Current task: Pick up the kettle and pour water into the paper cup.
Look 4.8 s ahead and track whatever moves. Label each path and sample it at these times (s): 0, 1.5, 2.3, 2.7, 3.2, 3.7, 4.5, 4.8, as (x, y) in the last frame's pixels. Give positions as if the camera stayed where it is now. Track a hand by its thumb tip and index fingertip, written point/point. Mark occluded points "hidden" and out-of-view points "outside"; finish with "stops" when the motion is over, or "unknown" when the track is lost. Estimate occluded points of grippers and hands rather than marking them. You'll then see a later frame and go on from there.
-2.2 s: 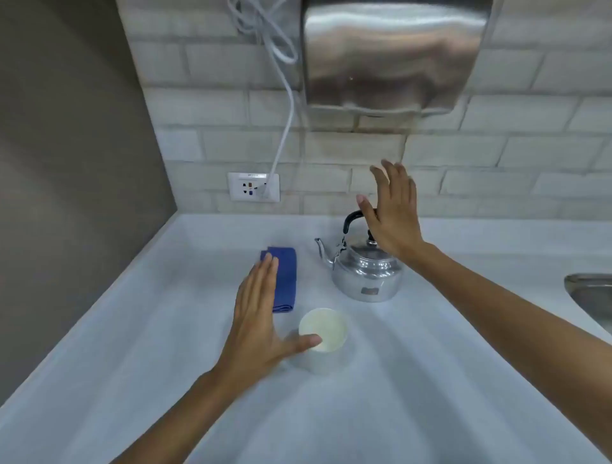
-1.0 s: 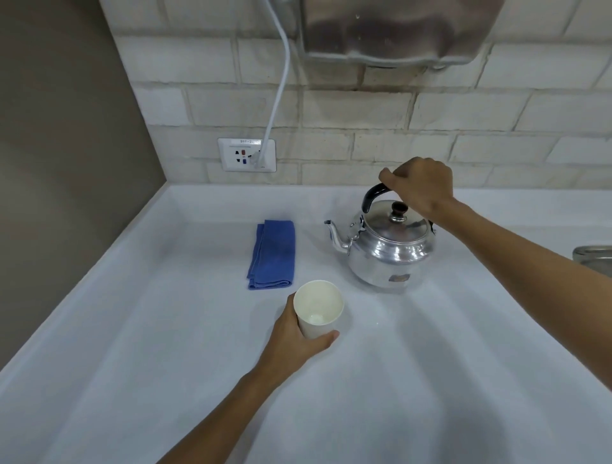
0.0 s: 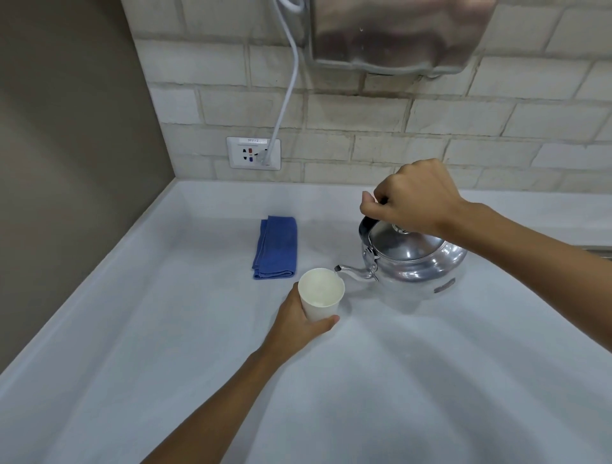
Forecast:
silver metal kettle with black handle: (413, 258) (419, 250) (423, 247) (425, 248) (428, 248) (427, 249) (413, 266) (402, 252)
right hand: (373, 191)/(406, 204) (367, 185)/(403, 199) (372, 182)/(408, 193) (371, 181)/(408, 193) (375, 181)/(410, 192) (374, 179)/(411, 193) (385, 187)/(414, 209) (398, 165)/(422, 187)

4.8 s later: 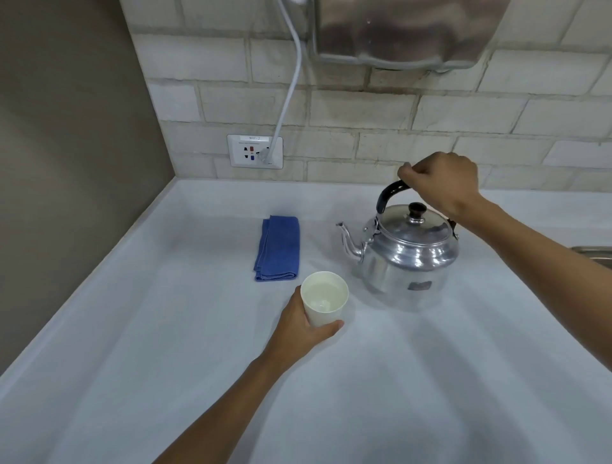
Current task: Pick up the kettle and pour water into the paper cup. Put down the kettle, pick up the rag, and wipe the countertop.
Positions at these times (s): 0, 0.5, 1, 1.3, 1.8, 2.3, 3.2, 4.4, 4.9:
silver metal kettle with black handle: (409, 255) (382, 240) stops
folded blue rag: (278, 249) (278, 249) (278, 249) (278, 249) (283, 248) (301, 262) (246, 364) (274, 420) (329, 425)
left hand: (345, 323)/(321, 284) (345, 324)/(318, 285) (345, 326)/(318, 285) (319, 345)/(313, 284) (284, 237)/(281, 223) (309, 252)/(310, 236) (258, 342)/(253, 311) (298, 407)/(285, 379) (274, 360)/(262, 323)
right hand: (406, 165)/(430, 188) (386, 175)/(402, 188) (377, 168)/(385, 174) (380, 284)/(385, 268) (375, 323)/(391, 292) (378, 321)/(390, 291) (375, 323)/(387, 294) (375, 325)/(387, 297) (365, 346)/(372, 316)

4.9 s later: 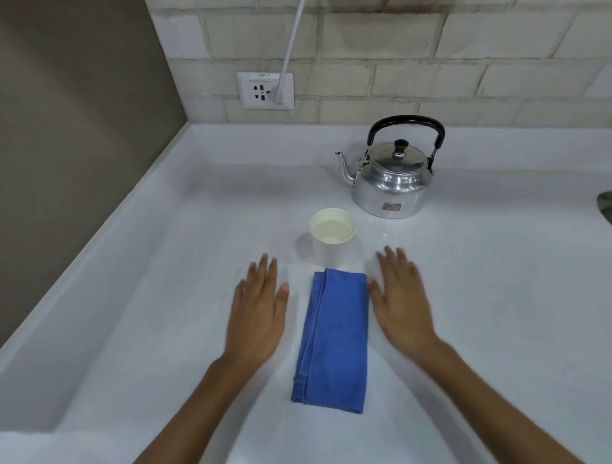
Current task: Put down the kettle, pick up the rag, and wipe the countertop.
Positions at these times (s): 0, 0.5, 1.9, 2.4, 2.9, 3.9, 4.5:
folded blue rag: (334, 340) (349, 347) (387, 257) (452, 257) (449, 307) (349, 348) (254, 323)
left hand: (284, 284)/(273, 254) (271, 285)/(257, 258) (279, 279)/(261, 268) (276, 287)/(260, 259) (273, 286)/(258, 258) (355, 311)/(336, 274) (269, 294)/(253, 268)
right hand: (370, 277)/(379, 251) (327, 336)/(332, 313) (369, 257)/(354, 228) (437, 251)/(435, 223) (431, 301)/(432, 264) (390, 270)/(398, 246) (386, 274)/(397, 249)

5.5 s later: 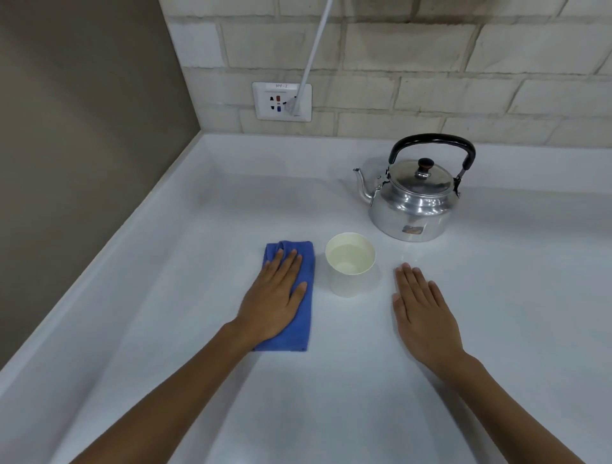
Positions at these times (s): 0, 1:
folded blue rag: (285, 296) (306, 220)
left hand: (302, 280)/(295, 250) (321, 210)/(318, 192)

